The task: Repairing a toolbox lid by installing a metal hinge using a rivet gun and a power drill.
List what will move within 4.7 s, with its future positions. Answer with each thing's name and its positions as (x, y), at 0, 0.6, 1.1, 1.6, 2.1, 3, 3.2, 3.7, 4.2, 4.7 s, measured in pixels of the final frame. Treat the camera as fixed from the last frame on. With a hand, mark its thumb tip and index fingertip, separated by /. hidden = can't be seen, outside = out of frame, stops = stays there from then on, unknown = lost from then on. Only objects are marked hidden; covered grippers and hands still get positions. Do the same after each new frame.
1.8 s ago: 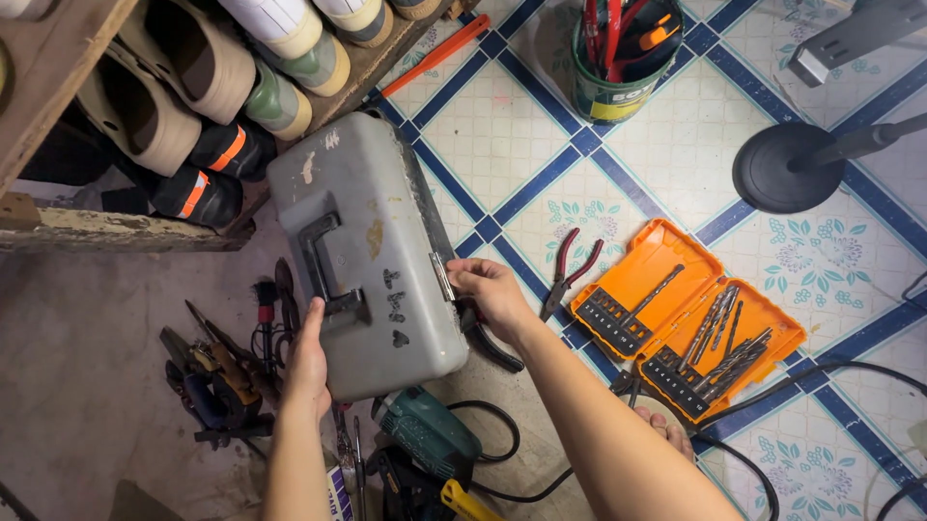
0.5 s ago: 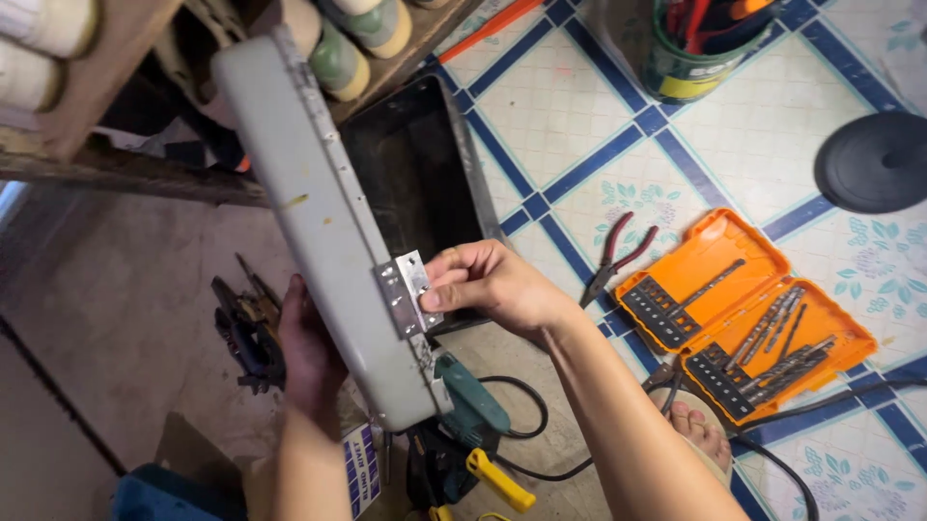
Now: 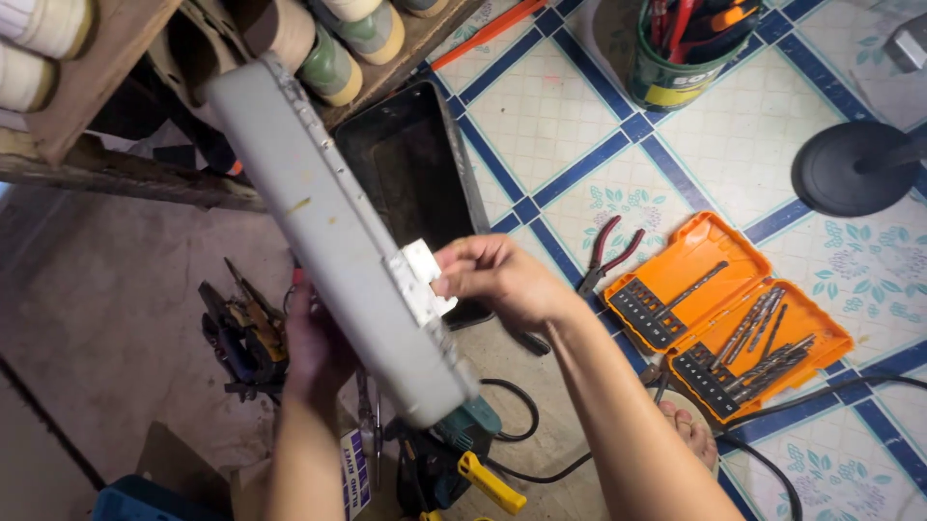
gray plastic toolbox lid: (339, 243) (408, 216) (415, 222) (323, 246) (46, 507) outside outside outside outside outside
small metal hinge: (420, 284) (467, 269) (496, 260) (409, 335) outside outside outside hidden hidden hidden
left hand: (306, 273)/(356, 265) (349, 235)/(338, 245) (340, 249)/(342, 247) (278, 304)/(340, 269) outside/(101, 417) outside outside outside outside outside
right hand: (444, 288)/(432, 272) (492, 260)/(490, 267) (509, 259)/(506, 258) (445, 341)/(441, 315) outside outside outside unknown

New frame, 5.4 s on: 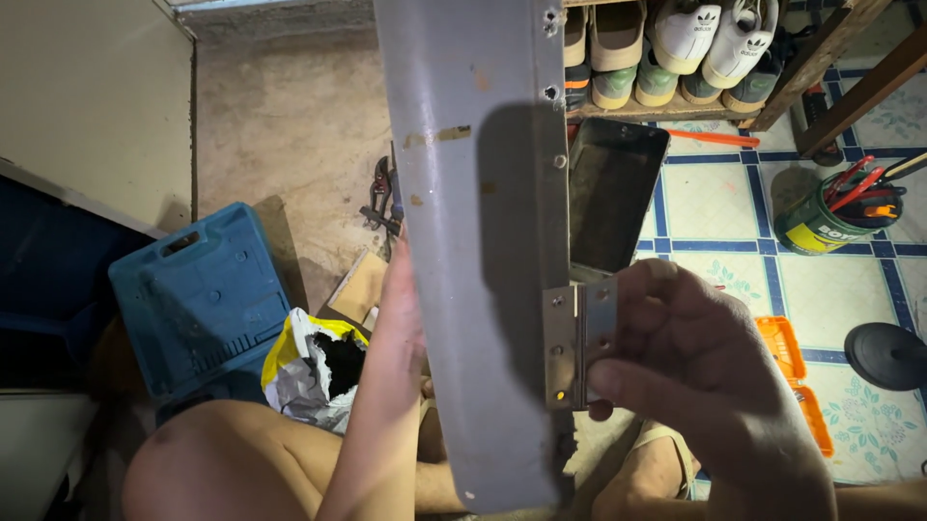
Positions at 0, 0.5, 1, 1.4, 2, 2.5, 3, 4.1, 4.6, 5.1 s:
gray plastic toolbox lid: (482, 249) (509, 244) (520, 209) (538, 206) (534, 208) (476, 214) (455, 211) (469, 228) (511, 217) (610, 257)
small metal hinge: (579, 343) (583, 331) (607, 295) (618, 290) (618, 300) (570, 310) (565, 309) (576, 308) (460, 240) (498, 236)
left hand: (405, 226)/(459, 216) (425, 205)/(477, 205) (436, 172)/(482, 179) (451, 152)/(493, 161) (444, 147)/(491, 157) (409, 177)/(461, 179) (400, 205)/(447, 205) (397, 196)/(465, 204) (428, 221)/(482, 215) (471, 235)/(513, 229)
right hand: (606, 376)/(600, 301) (610, 372)/(600, 298) (621, 333)/(604, 299) (617, 334)/(604, 283) (603, 349)/(604, 289) (572, 364)/(560, 303) (570, 366)/(558, 321) (595, 354)/(573, 305) (455, 459)/(478, 338) (391, 454)/(451, 301)

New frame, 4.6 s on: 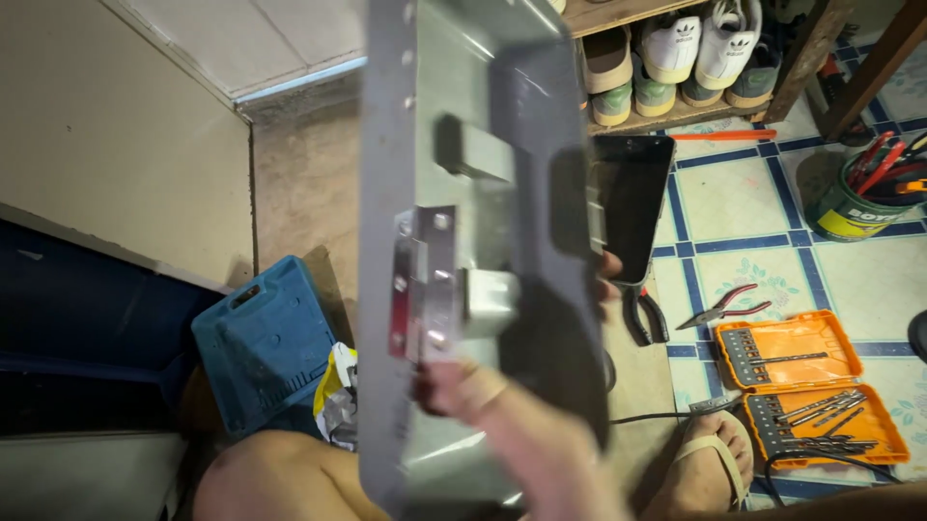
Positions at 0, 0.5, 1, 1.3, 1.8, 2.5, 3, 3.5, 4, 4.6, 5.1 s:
gray plastic toolbox lid: (485, 253) (587, 279) (518, 239) (521, 254) (522, 273) (518, 279) (531, 282) (531, 282) (524, 285) (491, 276) (489, 245)
small metal hinge: (423, 284) (458, 275) (596, 275) (632, 312) (602, 357) (618, 359) (650, 343) (648, 365) (625, 372) (597, 374) (596, 378)
left hand: (418, 263)/(473, 250) (463, 270)/(507, 259) (467, 275)/(507, 258) (432, 259)/(456, 226) (421, 240)/(455, 208) (417, 236)/(454, 208) (409, 233)/(447, 204) (404, 230)/(449, 204) (404, 233)/(457, 218) (404, 246)/(449, 225) (409, 249)/(450, 230)
right hand: (433, 484)/(447, 370) (375, 483)/(418, 339) (584, 350)/(609, 278) (655, 357)/(645, 296) (625, 405)/(616, 321) (633, 410)/(631, 316) (651, 388)/(623, 322) (668, 404)/(644, 327) (653, 403)/(622, 313) (644, 395)/(616, 332) (661, 356)/(606, 344)

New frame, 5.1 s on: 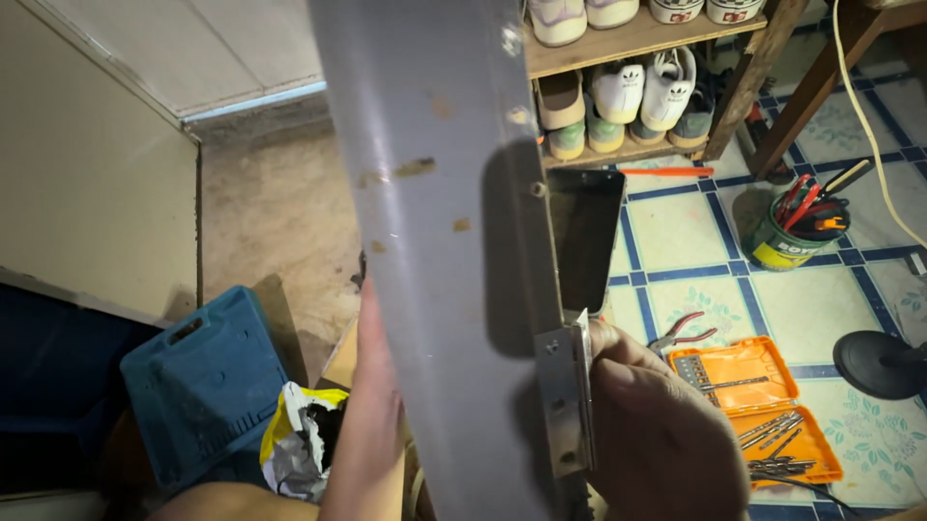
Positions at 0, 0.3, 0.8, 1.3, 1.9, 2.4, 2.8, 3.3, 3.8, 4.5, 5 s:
gray plastic toolbox lid: (456, 260) (471, 264) (478, 275) (450, 282) (418, 282) (432, 283) (444, 281) (456, 282) (463, 285) (467, 292) (467, 295)
small metal hinge: (568, 394) (588, 368) (584, 389) (559, 372) (533, 368) (546, 356) (545, 334) (518, 336) (521, 344) (526, 347) (528, 355)
left hand: (374, 264)/(416, 244) (372, 250)/(420, 229) (382, 252)/(430, 233) (351, 255)/(410, 241) (373, 251)/(419, 244) (347, 247)/(411, 236) (364, 251)/(420, 241) (405, 290)/(452, 281) (401, 291)/(449, 285) (399, 279)/(446, 275) (394, 273)/(455, 266)
right hand: (630, 370)/(577, 359) (593, 419)/(575, 343) (586, 437)/(564, 350) (586, 431)/(561, 368) (558, 444)/(523, 356) (572, 429)/(542, 343) (573, 395)/(547, 321) (539, 378)/(518, 328) (542, 377)/(518, 329) (551, 379)/(529, 328) (556, 391)/(537, 331)

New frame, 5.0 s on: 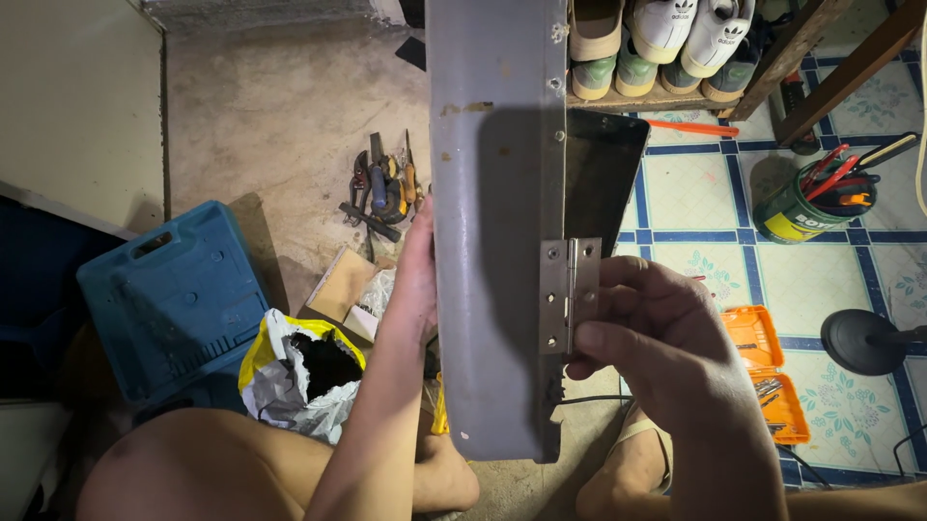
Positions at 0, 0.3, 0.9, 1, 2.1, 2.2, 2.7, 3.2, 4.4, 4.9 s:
gray plastic toolbox lid: (498, 232) (505, 232) (512, 228) (515, 225) (527, 226) (528, 230) (591, 246) (613, 316) (663, 308) (663, 308)
small metal hinge: (569, 295) (573, 300) (572, 301) (576, 295) (582, 302) (583, 302) hidden hidden (590, 304) (590, 304)
black rivet gun with yellow handles: (448, 398) (448, 398) (448, 398) (448, 398) (448, 398) (448, 398) (448, 398) (471, 339) (437, 255) (410, 268)
left hand: (424, 198)/(486, 200) (426, 196)/(478, 195) (428, 191)/(481, 192) (429, 193)/(483, 194) (440, 198)/(488, 201) (442, 202)/(488, 205) (489, 238)/(494, 226) (463, 352)/(450, 346) (432, 288)/(425, 280) (413, 296)/(405, 285)
right hand: (596, 335)/(581, 272) (600, 339)/(584, 283) (603, 337)/(588, 280) (605, 333)/(588, 277) (601, 308)/(601, 285) (601, 310)/(599, 286) (644, 229)/(633, 212) (609, 292)/(622, 284) (460, 307)/(457, 303) (453, 326)/(452, 317)

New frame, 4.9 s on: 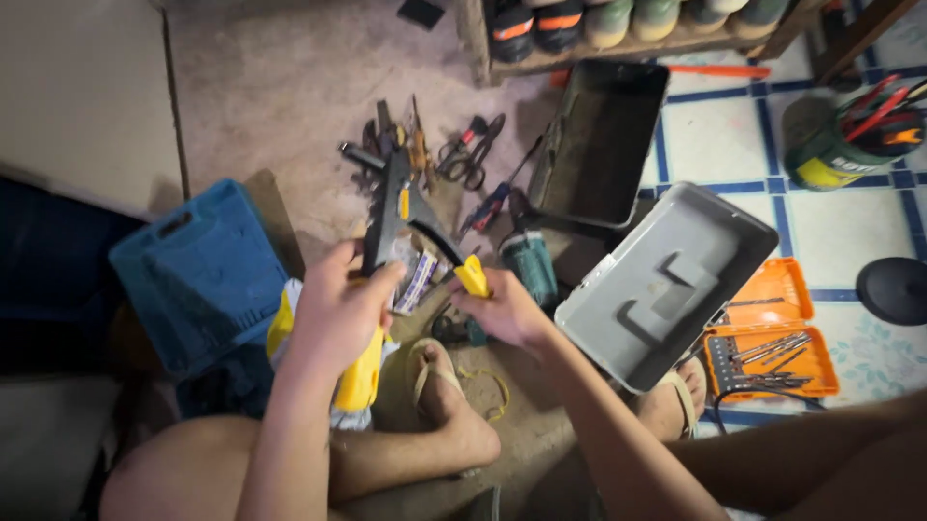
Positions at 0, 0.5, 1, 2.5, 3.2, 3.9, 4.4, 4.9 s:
black rivet gun with yellow handles: (398, 239) (378, 233) (370, 195) (570, 205) (604, 271) (605, 286) (464, 189) (454, 236)
left hand: (406, 268)/(399, 257) (384, 226)/(396, 210) (391, 204)/(412, 172) (574, 331)/(565, 243) (599, 380)/(641, 338) (602, 389)/(625, 344) (477, 238)/(464, 154) (468, 260)/(447, 202)
right hand: (456, 296)/(456, 287) (435, 308)/(454, 307) (412, 295)/(438, 293) (514, 288)/(511, 258) (555, 235)/(541, 211) (543, 242)/(529, 211) (516, 291)/(504, 255) (508, 274)/(454, 295)

